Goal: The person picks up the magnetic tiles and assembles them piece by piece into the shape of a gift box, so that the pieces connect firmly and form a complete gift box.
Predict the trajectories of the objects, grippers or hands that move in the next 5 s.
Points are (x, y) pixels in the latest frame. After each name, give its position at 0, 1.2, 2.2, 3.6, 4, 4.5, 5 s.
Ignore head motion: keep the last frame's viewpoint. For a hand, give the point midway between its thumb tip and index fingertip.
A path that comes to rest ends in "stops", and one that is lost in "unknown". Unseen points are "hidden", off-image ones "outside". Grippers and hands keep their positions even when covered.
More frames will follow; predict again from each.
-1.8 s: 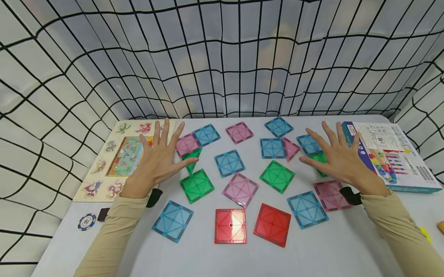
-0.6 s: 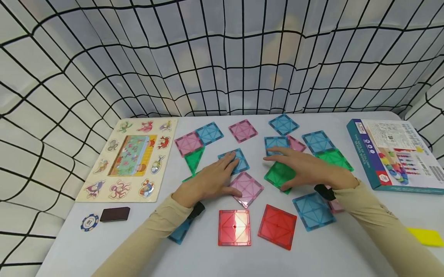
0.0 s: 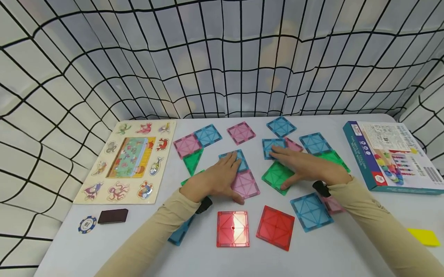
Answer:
blue square magnetic tile: (275, 148) (263, 157) (263, 161) stops
green square magnetic tile: (279, 177) (270, 184) (267, 186) stops
pink triangular magnetic tile: (293, 145) (281, 153) (284, 152) (288, 148) stops
red square magnetic tile: (275, 228) (275, 228) (275, 228) (268, 218) stops
red square magnetic tile: (232, 229) (232, 229) (232, 229) (232, 229) (233, 228) (237, 214) (237, 216)
blue square magnetic tile: (312, 212) (312, 212) (312, 212) (312, 212) (312, 212) (312, 212) (305, 198)
pink square magnetic tile: (333, 205) (333, 205) (333, 205) (333, 205) (333, 205) (336, 196) (333, 198)
left hand: (233, 179) (244, 179) (251, 184) (247, 186) (241, 198) (237, 194) (246, 193)
right hand: (265, 170) (252, 179) (275, 163) (262, 228) (266, 217) (309, 195) (293, 211)

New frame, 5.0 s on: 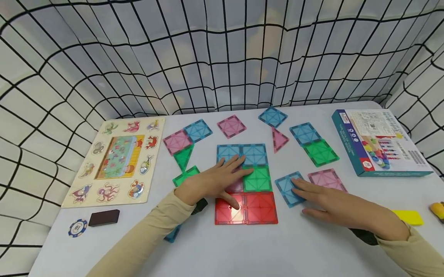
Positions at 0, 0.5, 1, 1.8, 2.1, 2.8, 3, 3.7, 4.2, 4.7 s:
blue square magnetic tile: (292, 189) (278, 158) (277, 157) (274, 154) (276, 155) (279, 154) stops
blue square magnetic tile: (273, 117) (273, 117) (273, 117) (273, 117) (273, 117) (273, 117) (273, 113) (309, 116) stops
blue square magnetic tile: (305, 134) (305, 134) (305, 134) (305, 134) (305, 134) (305, 134) (305, 134) (307, 138) (310, 138) (310, 142)
green square magnetic tile: (321, 152) (321, 152) (321, 152) (321, 152) (321, 152) (321, 152) (321, 152) (318, 159) (320, 159) (314, 163)
pink square magnetic tile: (327, 182) (327, 182) (327, 182) (327, 182) (327, 182) (327, 182) (327, 182) (327, 182) (325, 184) (315, 190)
left hand: (238, 187) (236, 187) (237, 188) (237, 188) (251, 177) (261, 177) unknown
right hand: (285, 202) (268, 169) (267, 168) (262, 160) (265, 147) (260, 138) (263, 125) (294, 127) (310, 183) (297, 195)

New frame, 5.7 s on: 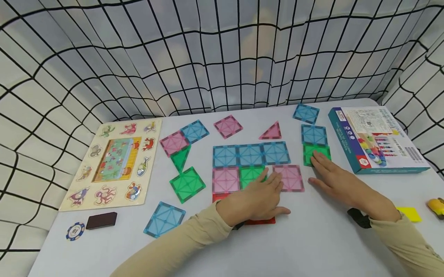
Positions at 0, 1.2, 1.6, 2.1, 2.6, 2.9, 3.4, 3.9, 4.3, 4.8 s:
green square magnetic tile: (187, 185) (196, 183) stops
blue square magnetic tile: (164, 220) (164, 220) (164, 220) (154, 224) (163, 222) (185, 171) (199, 160) stops
left hand: (276, 196) (188, 191) (189, 189) (168, 217) (168, 220) (183, 172) (196, 159) (180, 162) stops
right hand: (300, 171) (251, 188) (217, 190) (201, 197) (201, 198) (201, 198) (202, 197) (200, 196) (196, 183) (198, 184)

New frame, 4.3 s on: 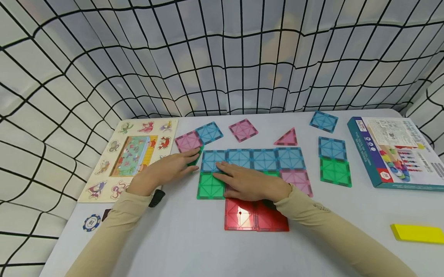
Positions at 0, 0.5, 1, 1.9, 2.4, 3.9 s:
blue square magnetic tile: (239, 159) (239, 159) (239, 161) (240, 170) (240, 175) (240, 175)
pink square magnetic tile: (240, 182) (240, 184) (240, 186) (240, 197) (240, 202) (240, 202)
blue square magnetic tile: (264, 160) (264, 160) (265, 161) (266, 171) (267, 176) (267, 176)
green square magnetic tile: (271, 175) (271, 175) (267, 186) (269, 198) (270, 203) (270, 203)
red square magnetic tile: (272, 216) (272, 216) (272, 215) (273, 231) (274, 238) (274, 238)
red square magnetic tile: (240, 214) (240, 214) (240, 215) (240, 229) (239, 236) (239, 236)
blue square magnetic tile: (291, 158) (291, 158) (290, 158) (295, 176) stops
blue square magnetic tile: (332, 148) (332, 148) (332, 148) (332, 148) (327, 145) (299, 158)
green square magnetic tile: (336, 172) (336, 172) (336, 172) (336, 172) (332, 172) (324, 175)
pink square magnetic tile: (297, 182) (297, 182) (296, 187) (301, 206) stops
green square magnetic tile: (211, 186) (211, 186) (217, 188) (214, 198) (211, 208) (211, 208)
blue square magnetic tile: (213, 162) (213, 162) (212, 162) (213, 171) (214, 177) (214, 177)
left hand: (191, 161) (193, 160) (224, 182) unknown
right hand: (210, 184) (212, 185) (269, 172) (293, 179) (316, 144) (308, 164)

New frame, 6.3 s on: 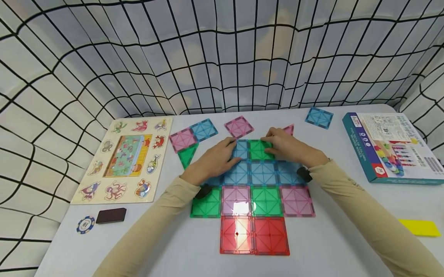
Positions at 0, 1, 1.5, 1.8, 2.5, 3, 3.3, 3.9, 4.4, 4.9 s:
green square magnetic tile: (207, 202) (207, 202) (207, 202) (207, 202) (207, 202) (207, 202) (207, 202) (206, 205) (208, 199) (216, 196)
blue square magnetic tile: (213, 180) (213, 180) (213, 180) (213, 180) (213, 180) (213, 180) (213, 180) (210, 175) (211, 168) (219, 165)
left hand: (229, 149) (199, 178) (192, 174) (184, 171) (215, 192) (217, 191) (206, 171) (183, 166) (187, 167) (206, 168)
right hand: (254, 146) (263, 183) (261, 201) (260, 201) unknown

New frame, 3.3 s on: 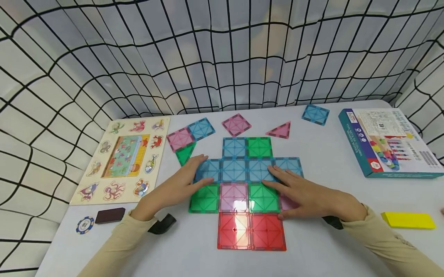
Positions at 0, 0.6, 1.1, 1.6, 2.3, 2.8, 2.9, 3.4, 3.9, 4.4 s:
red square magnetic tile: (268, 232) (268, 232) (268, 232) (268, 232) (258, 238) (257, 238) (254, 227) (258, 209) (267, 209) (267, 209)
red square magnetic tile: (234, 231) (234, 231) (234, 231) (234, 231) (234, 229) (233, 228) (232, 222) (232, 209) stops
green square magnetic tile: (205, 199) (204, 198) (205, 195) (212, 192) stops
blue square magnetic tile: (208, 171) (204, 173) (206, 166) (214, 162) stops
left hand: (203, 169) (180, 165) (184, 165) (204, 167) (209, 165) stops

